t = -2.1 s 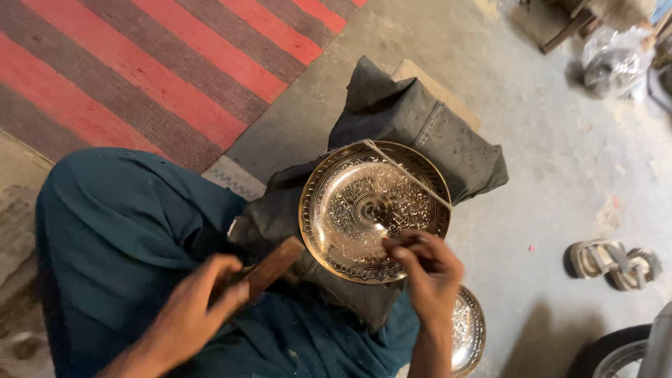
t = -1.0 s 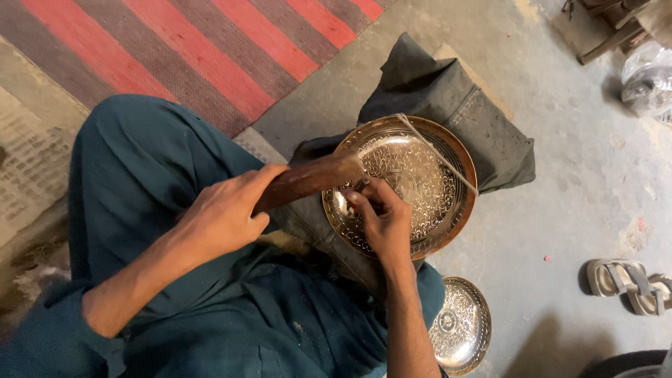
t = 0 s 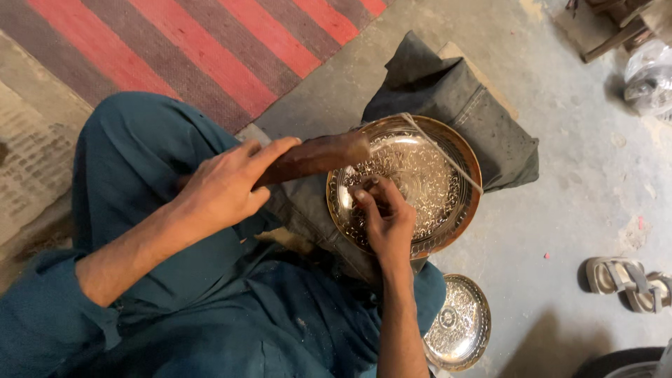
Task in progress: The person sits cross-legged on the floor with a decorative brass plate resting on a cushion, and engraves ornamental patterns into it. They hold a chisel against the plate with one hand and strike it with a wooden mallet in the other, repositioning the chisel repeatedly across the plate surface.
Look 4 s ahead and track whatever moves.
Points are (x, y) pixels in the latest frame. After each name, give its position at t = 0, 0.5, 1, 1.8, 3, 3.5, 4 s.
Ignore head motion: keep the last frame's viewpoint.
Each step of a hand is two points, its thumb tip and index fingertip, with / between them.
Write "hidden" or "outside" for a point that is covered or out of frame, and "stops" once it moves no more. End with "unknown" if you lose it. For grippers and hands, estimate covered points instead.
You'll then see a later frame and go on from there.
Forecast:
wooden mallet stick: (278, 167) (287, 160) (294, 160) (295, 154) (283, 153) (299, 155) (286, 134)
small metal chisel with red band: (359, 191) (360, 191) (361, 189) (362, 191) (370, 194) stops
left hand: (263, 191)/(290, 138) (266, 181)/(303, 132) (278, 175)/(314, 131) (282, 173)/(312, 127) (262, 177)/(294, 131) (280, 168)/(327, 128) (289, 148)/(331, 120)
right hand: (361, 192)/(365, 177) (358, 192)/(364, 179) (359, 192)/(368, 179) (361, 192)/(367, 179) (372, 194)/(376, 179) (367, 198)/(375, 187) (371, 197)/(381, 184)

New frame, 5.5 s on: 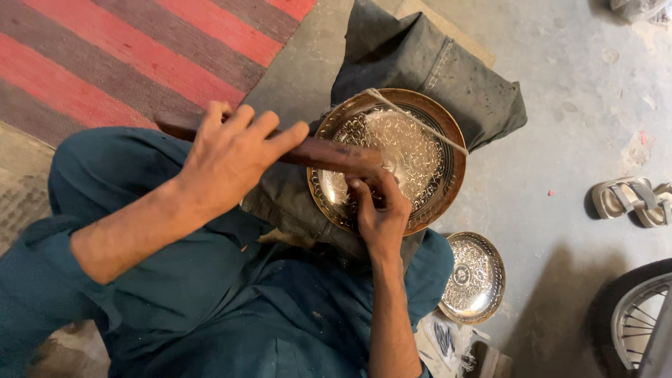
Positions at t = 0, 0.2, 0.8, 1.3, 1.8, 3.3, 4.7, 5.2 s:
wooden mallet stick: (271, 145) (272, 144) (280, 146) (263, 137) (284, 151) (289, 147) (302, 139) (279, 137)
left hand: (266, 142)/(304, 120) (261, 143)/(304, 118) (264, 147)/(308, 120) (266, 148)/(297, 114) (266, 173)/(293, 125) (269, 155)/(318, 113) (286, 156)/(319, 110) (272, 134)/(316, 114)
right hand: (357, 181)/(362, 170) (356, 181)/(360, 172) (355, 179)/(358, 179) (356, 181)/(362, 164) (362, 185)/(372, 171) (363, 180)/(375, 168) (366, 181)/(374, 167) (363, 180)/(369, 173)

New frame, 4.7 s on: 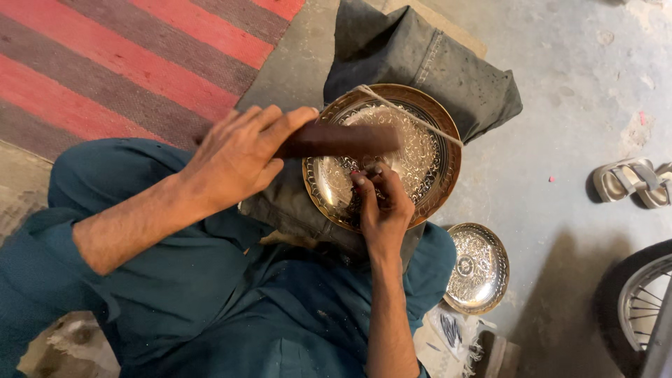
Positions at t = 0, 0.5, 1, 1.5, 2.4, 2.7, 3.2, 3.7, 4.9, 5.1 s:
wooden mallet stick: (296, 140) (274, 139) (263, 139) (254, 263) (249, 273) (249, 273) (249, 273) (251, 271) (256, 282) (256, 282)
small metal chisel with red band: (363, 174) (363, 177) (364, 178) (440, 203) (435, 204) (434, 189) (431, 214) (386, 184) (458, 170) (454, 180)
large engraved brass plate: (382, 159) (382, 159) (382, 159) (382, 159) (376, 158) (377, 159) (380, 161) (374, 207) (375, 153) (377, 155)
pale holding cord: (413, 117) (413, 117) (413, 117) (413, 117) (413, 117) (413, 117) (413, 117) (413, 117) (416, 116) (399, 146)
left hand: (282, 157)/(313, 110) (267, 136)/(310, 114) (255, 149)/(286, 117) (272, 279)/(254, 225) (305, 176)/(294, 159) (309, 137)/(312, 122) (306, 110)/(303, 108) (275, 280)/(246, 229) (386, 74)/(376, 65) (350, 118)/(341, 75)
right hand: (364, 178)/(371, 163) (361, 176)/(366, 169) (365, 177)/(374, 161) (443, 202)/(450, 197) (438, 203)/(445, 197) (433, 190)/(438, 178) (429, 213)/(434, 201) (377, 188)/(378, 177) (453, 142)/(444, 160) (452, 162)/(442, 161)

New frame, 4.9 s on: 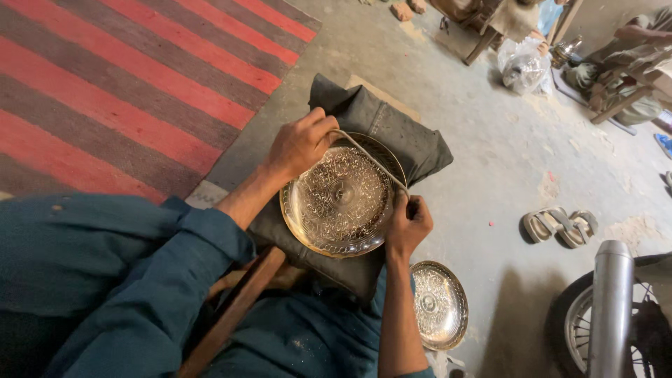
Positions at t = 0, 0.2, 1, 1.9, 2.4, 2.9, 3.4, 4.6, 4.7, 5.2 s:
wooden mallet stick: (233, 313) (233, 313) (233, 313) (233, 313) (233, 313) (233, 313) (233, 313) (239, 246) (246, 237) (248, 217)
small metal chisel with red band: (411, 208) (408, 217) (396, 106) hidden hidden hidden (430, 230) (316, 219) stops
large engraved brass plate: (342, 194) (344, 196) (354, 204) (352, 199) (351, 200) (349, 201) (351, 195) stops
pale holding cord: (373, 161) (361, 184) (356, 203) (339, 204) (362, 179) (360, 175) stops
left hand: (349, 131)/(341, 124) (322, 163)/(314, 131) (312, 167)/(311, 168) (298, 159)/(295, 156) (304, 156)/(308, 149) (305, 147)/(309, 145) (276, 198)/(278, 183) (236, 277)/(230, 237) (238, 269)/(238, 230) (242, 246)/(256, 188)
right hand: (404, 185)/(399, 201) (405, 202)/(398, 202) (385, 100)/(396, 110) (417, 232)/(409, 240) (420, 203)/(410, 205) (410, 201)/(396, 200) (426, 228)/(424, 227) (319, 222)/(317, 207) stops

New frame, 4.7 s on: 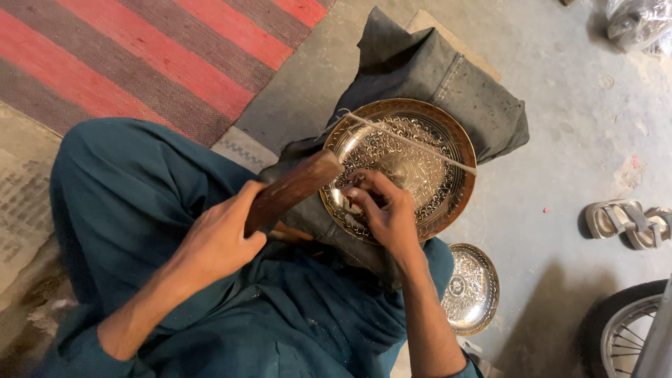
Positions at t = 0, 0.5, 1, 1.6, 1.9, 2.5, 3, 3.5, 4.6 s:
wooden mallet stick: (271, 205) (275, 185) (259, 184) (278, 193) (276, 179) (274, 165) (278, 160) (274, 161) (264, 156)
left hand: (261, 232)/(264, 191) (267, 210)/(287, 148) (252, 203)/(281, 154) (269, 222)/(286, 165) (263, 203)/(287, 152) (267, 178)/(307, 139) (268, 178)/(301, 136) (262, 169)/(302, 136) (255, 164)/(297, 132)

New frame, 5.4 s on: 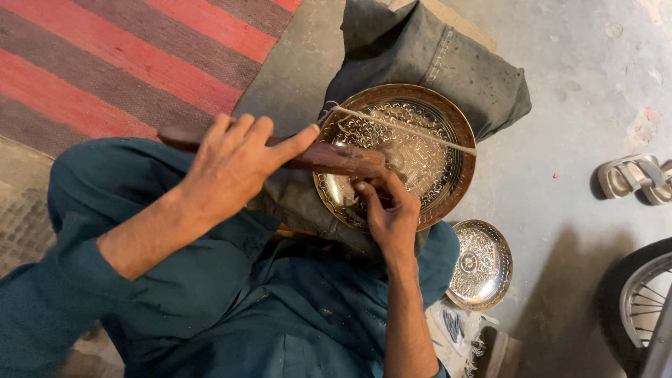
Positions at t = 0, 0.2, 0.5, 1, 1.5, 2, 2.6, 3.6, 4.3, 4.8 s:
wooden mallet stick: (273, 151) (271, 152) (283, 154) (295, 146) (274, 150) (292, 147) (287, 147) (288, 157) (263, 139) (291, 159)
small metal chisel with red band: (361, 182) (361, 180) (366, 178) (366, 175) (367, 178) (366, 177) (364, 178) (372, 179) stops
left hand: (261, 147)/(315, 124) (259, 148)/(309, 123) (267, 180)/(294, 123) (282, 173)/(303, 111) (265, 149)/(308, 121) (277, 165)/(306, 116) (276, 167)/(305, 118) (275, 179)/(303, 130) (264, 139)/(305, 113) (273, 181)/(306, 129)
right hand: (360, 185)/(365, 178) (361, 184)/(366, 170) (363, 180)/(369, 165) (361, 181)/(369, 166) (363, 180)/(370, 164) (363, 180)/(367, 167) (361, 180)/(364, 172) (370, 184)/(380, 170) stops

